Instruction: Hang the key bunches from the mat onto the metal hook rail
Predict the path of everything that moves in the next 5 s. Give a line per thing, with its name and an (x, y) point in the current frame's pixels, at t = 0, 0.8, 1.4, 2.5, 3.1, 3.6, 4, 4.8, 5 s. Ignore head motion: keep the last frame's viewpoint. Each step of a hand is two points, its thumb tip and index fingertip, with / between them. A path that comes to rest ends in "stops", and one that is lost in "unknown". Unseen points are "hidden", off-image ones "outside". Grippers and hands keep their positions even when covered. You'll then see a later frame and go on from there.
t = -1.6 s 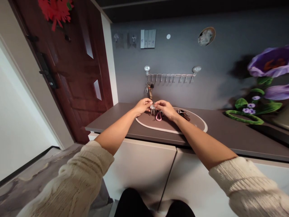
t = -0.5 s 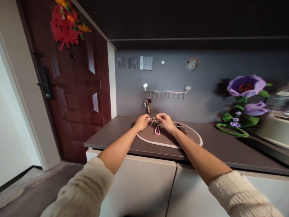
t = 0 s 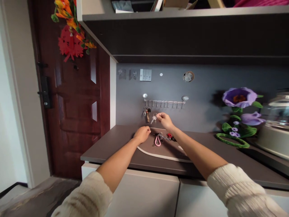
silver key bunch: (154, 119) (152, 109) (152, 111) stops
black-headed key bunch: hidden hidden hidden (158, 134) (158, 133) (157, 132) (158, 128) (160, 127) (160, 125)
left hand: (150, 131)/(150, 132) (150, 131)/(150, 133) (150, 131)/(150, 133) (155, 131)/(156, 131) (156, 131)/(156, 132) (157, 129)/(158, 130) (158, 125)/(158, 125) (160, 124)/(159, 124) (157, 122)/(157, 122)
right hand: (156, 115)/(157, 117) (154, 106)/(153, 106) (154, 109)/(154, 110) (164, 131)/(161, 129) (163, 132)/(160, 130) (162, 132)/(159, 130) (161, 128)/(159, 127) (162, 125)/(160, 125) (162, 123)/(160, 124)

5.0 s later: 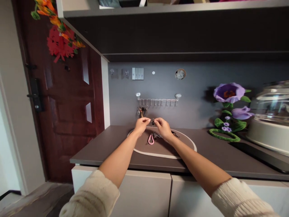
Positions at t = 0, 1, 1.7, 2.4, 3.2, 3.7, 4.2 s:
black-headed key bunch: (153, 123) (151, 108) (151, 110) stops
key bunch with pink loop: (151, 139) (151, 139) (151, 139) (151, 139) (147, 140) (147, 139) (153, 133)
left hand: (150, 120)/(151, 120) (147, 122)/(148, 122) (147, 122)/(148, 123) (152, 131)/(151, 131) (150, 135)/(151, 136) (150, 134)/(151, 133) (150, 126)/(150, 125)
right hand: (155, 121)/(154, 122) (153, 104)/(152, 105) (153, 108)/(152, 109) (157, 126)/(156, 125) (157, 130)/(154, 129) (157, 130)/(154, 129) (155, 128)/(153, 127)

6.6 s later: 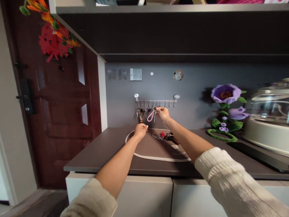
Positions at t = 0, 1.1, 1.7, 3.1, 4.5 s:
left hand: (147, 126)/(148, 129) (148, 128)/(148, 131) (149, 129)/(149, 131) (152, 133)/(152, 135) (153, 126)/(153, 127)
right hand: (155, 107)/(156, 110) (156, 107)/(155, 109) (160, 110)/(159, 110) (158, 133)/(156, 133) (154, 129)/(155, 130)

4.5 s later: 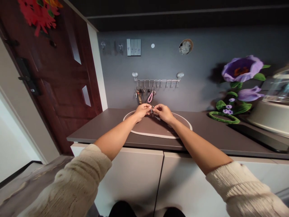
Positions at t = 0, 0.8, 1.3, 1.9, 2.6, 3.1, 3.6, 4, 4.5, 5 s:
small metal key ring with keys: (152, 111) (155, 109) (158, 96) (157, 90) (157, 92) stops
left hand: (152, 107)/(152, 107) (154, 107)/(154, 107) (152, 112)/(153, 114) (153, 112)/(154, 114) (153, 112)/(154, 114) (153, 112)/(154, 113) (153, 113)/(154, 115) (157, 116)/(158, 117) (163, 116)/(160, 119) (159, 116)/(159, 118)
right hand: (153, 109)/(154, 110) (156, 107)/(157, 109) (160, 95)/(160, 96) (160, 88)/(159, 87) (159, 91)/(159, 91) (161, 92)/(161, 92) (164, 94)/(163, 95) (168, 102)/(166, 104) (168, 109)/(166, 108) (166, 109)/(164, 109)

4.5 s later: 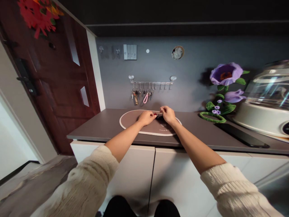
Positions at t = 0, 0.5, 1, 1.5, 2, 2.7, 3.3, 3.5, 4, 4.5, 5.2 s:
key bunch with red strap: (155, 115) (155, 115) (153, 115) (148, 113) (150, 111) (152, 112) (156, 109) (156, 107) (152, 100) (155, 93) (156, 91)
left hand: (156, 116)/(155, 119) (153, 116)/(154, 117) (150, 110)/(151, 111) (148, 106)/(147, 107) (149, 105)/(148, 106) (149, 105)/(147, 105) (155, 110)/(154, 110) (156, 110)/(154, 110) (154, 104)/(153, 106) (151, 110)/(150, 114) (150, 111)/(150, 114)
right hand: (162, 109)/(160, 109) (160, 109)/(158, 109) (160, 109)/(158, 109) (156, 111)/(154, 111) (152, 114)/(152, 113) (156, 110)/(155, 110) (159, 104)/(159, 105) (158, 102)/(158, 102) (155, 94)/(156, 95) (157, 88)/(158, 88) (159, 87)/(157, 87)

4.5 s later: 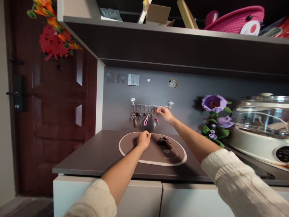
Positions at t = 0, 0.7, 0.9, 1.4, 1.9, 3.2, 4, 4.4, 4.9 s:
left hand: (151, 134)/(150, 137) (150, 134)/(149, 138) (149, 135)/(149, 138) (149, 135)/(149, 138) (149, 135)/(149, 139) (154, 138)/(154, 139) stops
right hand: (157, 112)/(157, 112) (158, 110)/(155, 110) (157, 111)/(155, 113) (157, 114)/(156, 117) (157, 116)/(155, 116) (162, 139)/(161, 138) (163, 144)/(162, 141) (163, 141)/(162, 141) (164, 137)/(163, 138)

